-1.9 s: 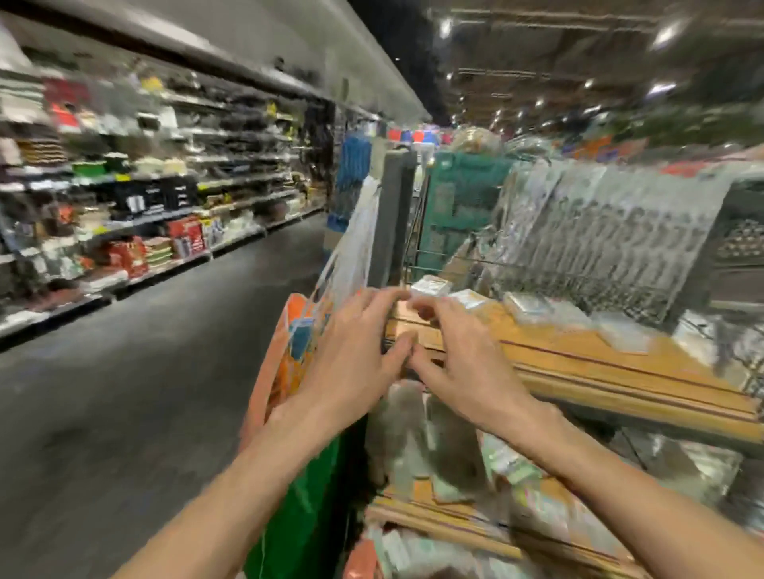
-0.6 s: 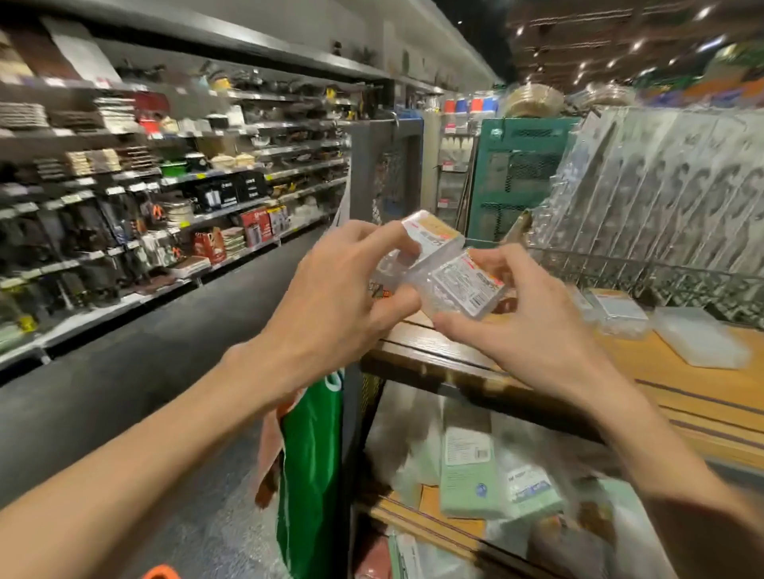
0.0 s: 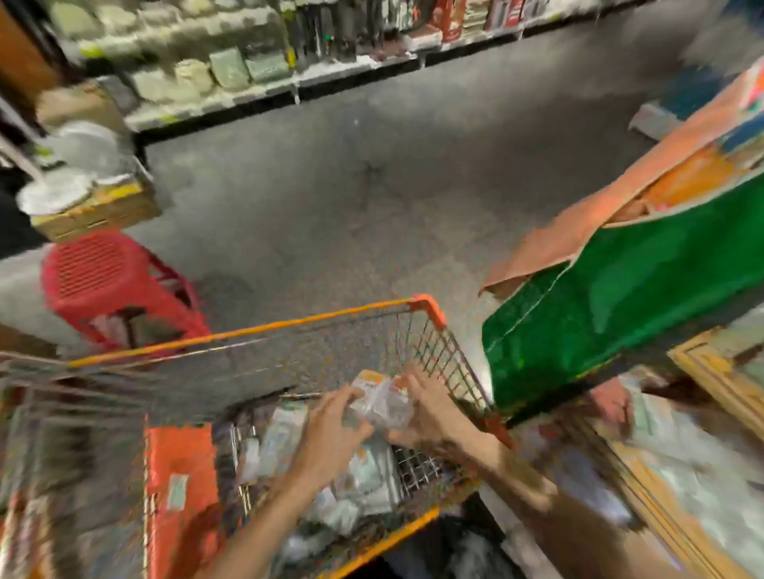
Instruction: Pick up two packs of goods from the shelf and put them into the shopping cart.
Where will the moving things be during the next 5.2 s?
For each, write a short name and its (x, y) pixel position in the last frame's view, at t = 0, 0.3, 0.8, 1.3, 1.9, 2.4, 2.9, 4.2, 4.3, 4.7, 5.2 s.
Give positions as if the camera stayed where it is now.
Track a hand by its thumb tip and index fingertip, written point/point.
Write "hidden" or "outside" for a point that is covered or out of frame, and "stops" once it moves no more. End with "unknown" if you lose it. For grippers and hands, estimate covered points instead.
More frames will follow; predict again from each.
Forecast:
small clear plastic box with orange label: (368, 389) (323, 464) (323, 464) hidden hidden hidden hidden hidden hidden hidden hidden
small clear plastic box with orange label: (392, 407) (342, 480) (339, 469) hidden hidden hidden hidden hidden hidden hidden hidden
small clear plastic box with orange label: outside outside outside outside outside outside outside (312, 492) (314, 491) hidden hidden
small clear plastic box with orange label: outside outside outside outside outside outside outside (357, 463) (356, 463) hidden hidden
left hand: (368, 425)/(365, 399) (328, 496)/(326, 475) (325, 469)/(332, 448) (681, 332)/(692, 299) outside outside unknown
right hand: (373, 421)/(382, 377) (337, 503)/(350, 452) (316, 491)/(345, 438) (706, 334)/(737, 316) unknown

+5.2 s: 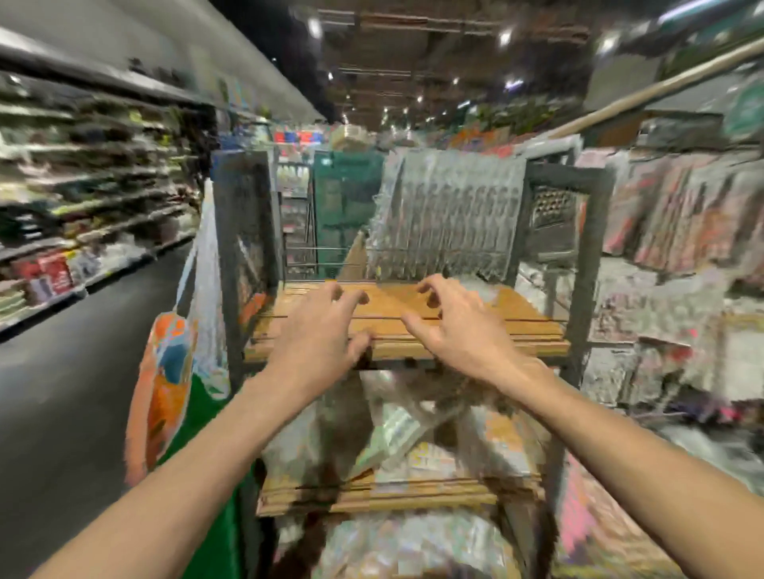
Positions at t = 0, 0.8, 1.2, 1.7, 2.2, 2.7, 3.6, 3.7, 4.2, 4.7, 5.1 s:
small clear plastic box with white label: (477, 288) (465, 284) (449, 263) (160, 495) outside outside hidden hidden hidden hidden hidden
long frosted plastic pack: (314, 416) (314, 416) (314, 416) (314, 416) (314, 416) (314, 416) (314, 416) (314, 416) (314, 416) (313, 417) (259, 493)
pale green pack with white label: (340, 436) (340, 436) (340, 436) (340, 436) (340, 436) (340, 436) (340, 436) (340, 436) (349, 415) (367, 410) (333, 472)
left hand: (369, 333)/(362, 300) (455, 288)/(449, 263) (446, 254)/(430, 249) (146, 506)/(119, 474) outside outside (301, 485)/(285, 459) (310, 458)/(290, 436) (313, 444)/(293, 430) (304, 418)/(291, 400) (230, 547)/(216, 521)
right hand: (402, 315)/(416, 294) (466, 287)/(487, 293) (451, 271)/(469, 247) (165, 540)/(179, 461) outside outside (346, 470)/(367, 460) (362, 448)/(384, 429) (348, 440)/(374, 422) (369, 414)/(385, 403) (336, 503)/(354, 469)

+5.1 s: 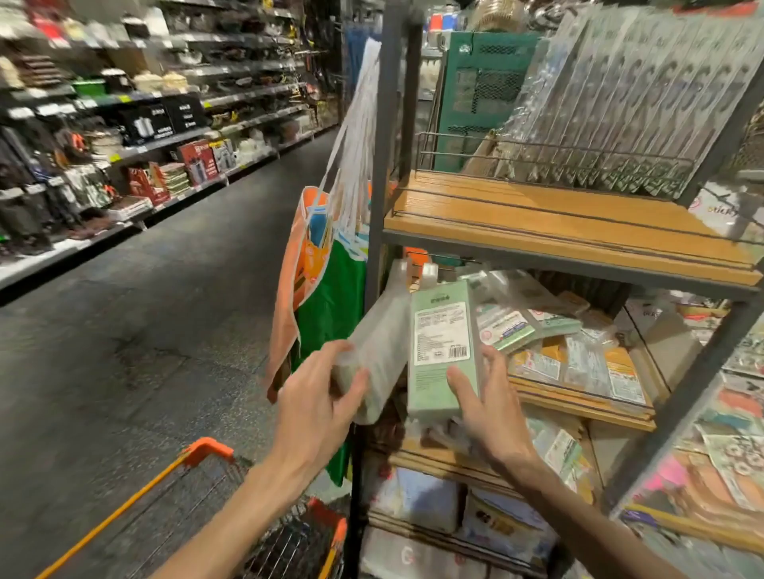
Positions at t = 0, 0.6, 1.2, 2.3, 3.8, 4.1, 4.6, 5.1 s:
long frosted plastic pack: (380, 346) outside outside hidden hidden hidden hidden hidden
pale green pack with white label: (442, 349) outside outside hidden hidden outside stops
long frosted plastic pack: hidden hidden hidden (429, 287) (222, 465) outside outside hidden
long frosted pack with green stickers: (499, 316) hidden hidden (481, 306) (269, 462) outside outside outside
left hand: (367, 369)/(355, 349) outside outside (443, 312)/(427, 287) (226, 486)/(209, 455) outside outside outside
right hand: (451, 365)/(470, 344) outside outside (485, 322)/(509, 306) (267, 491)/(295, 434) outside outside outside

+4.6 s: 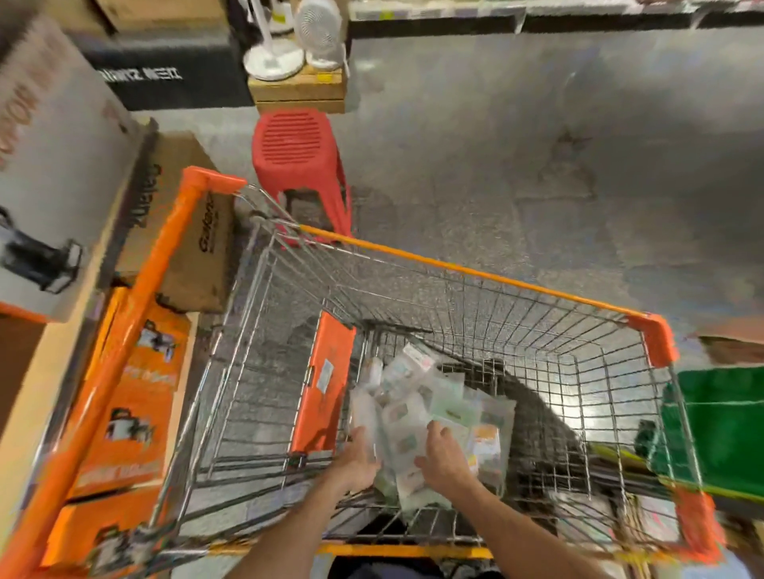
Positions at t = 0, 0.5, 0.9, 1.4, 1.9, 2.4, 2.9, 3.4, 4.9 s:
long frosted pack with green stickers: outside outside outside outside outside outside outside (412, 419) hidden
long frosted pack with green stickers: outside outside outside outside outside outside outside (446, 401) hidden
left hand: (377, 458)/(370, 438) (479, 372)/(473, 345) outside outside outside outside outside (440, 457)/(405, 420) outside
right hand: (416, 457)/(429, 429) (520, 393)/(545, 370) outside unknown

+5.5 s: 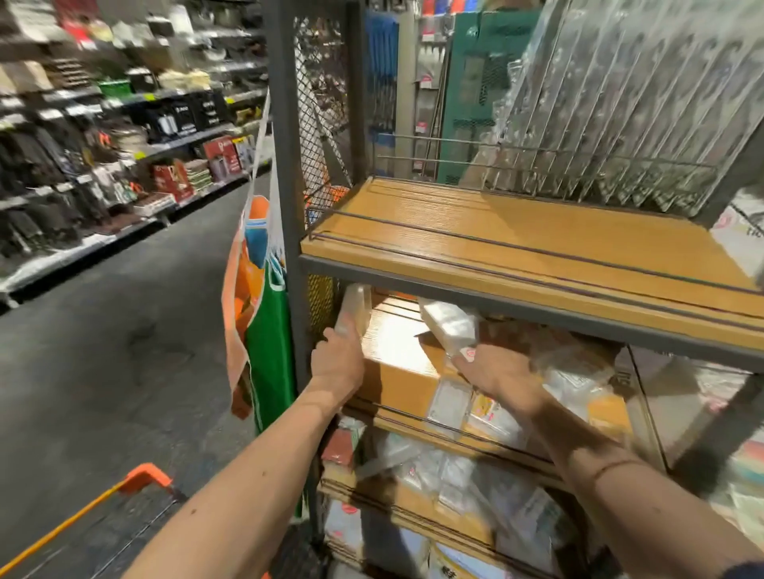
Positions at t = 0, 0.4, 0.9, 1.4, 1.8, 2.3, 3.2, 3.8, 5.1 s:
long frosted pack with green stickers: (353, 314) (369, 329) (241, 470) outside outside outside stops
long frosted pack with green stickers: (451, 328) (444, 329) (310, 463) outside outside outside stops
small clear plastic box with orange label: (449, 405) (449, 405) (449, 405) hidden hidden hidden (446, 409) (445, 378) outside
small clear plastic box with orange label: (495, 418) (495, 418) (495, 418) hidden hidden hidden (489, 420) (482, 386) outside
left hand: (354, 351)/(341, 313) (368, 340)/(354, 295) (218, 515)/(206, 453) outside outside outside (446, 406)/(429, 383) (464, 397)/(443, 359) outside
right hand: (450, 349)/(471, 366) (442, 347)/(471, 342) (298, 548)/(340, 474) outside outside outside (496, 426)/(508, 403) (501, 396)/(498, 391) outside

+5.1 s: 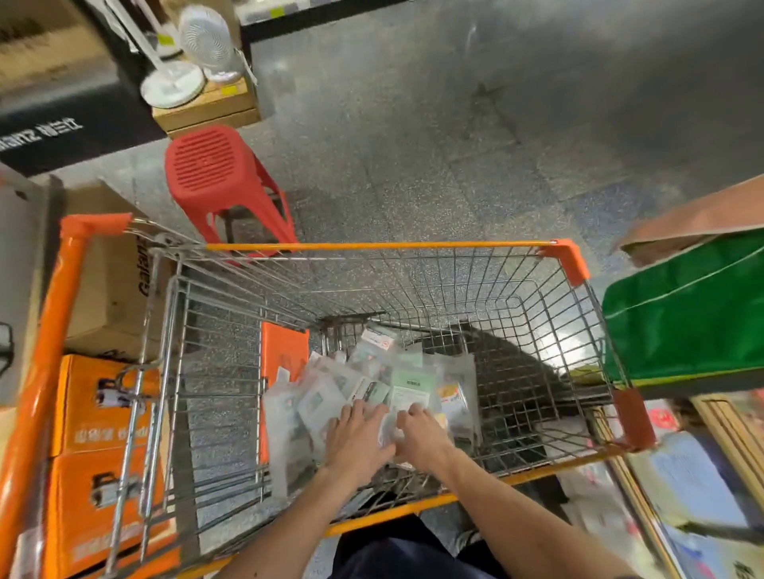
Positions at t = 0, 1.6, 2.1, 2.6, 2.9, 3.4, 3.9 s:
small clear plastic box with orange label: hidden outside outside (606, 323) (451, 352) (423, 385) hidden
small clear plastic box with white label: hidden outside outside (637, 358) (476, 370) (445, 391) hidden
left hand: (393, 442)/(387, 405) outside outside (590, 331)/(611, 315) (448, 351)/(449, 356) (421, 382)/(401, 360) (450, 353)/(441, 349)
right hand: (396, 447)/(402, 414) outside outside (634, 373)/(635, 361) (484, 382)/(492, 355) (449, 402)/(464, 375) (501, 389)/(510, 374)

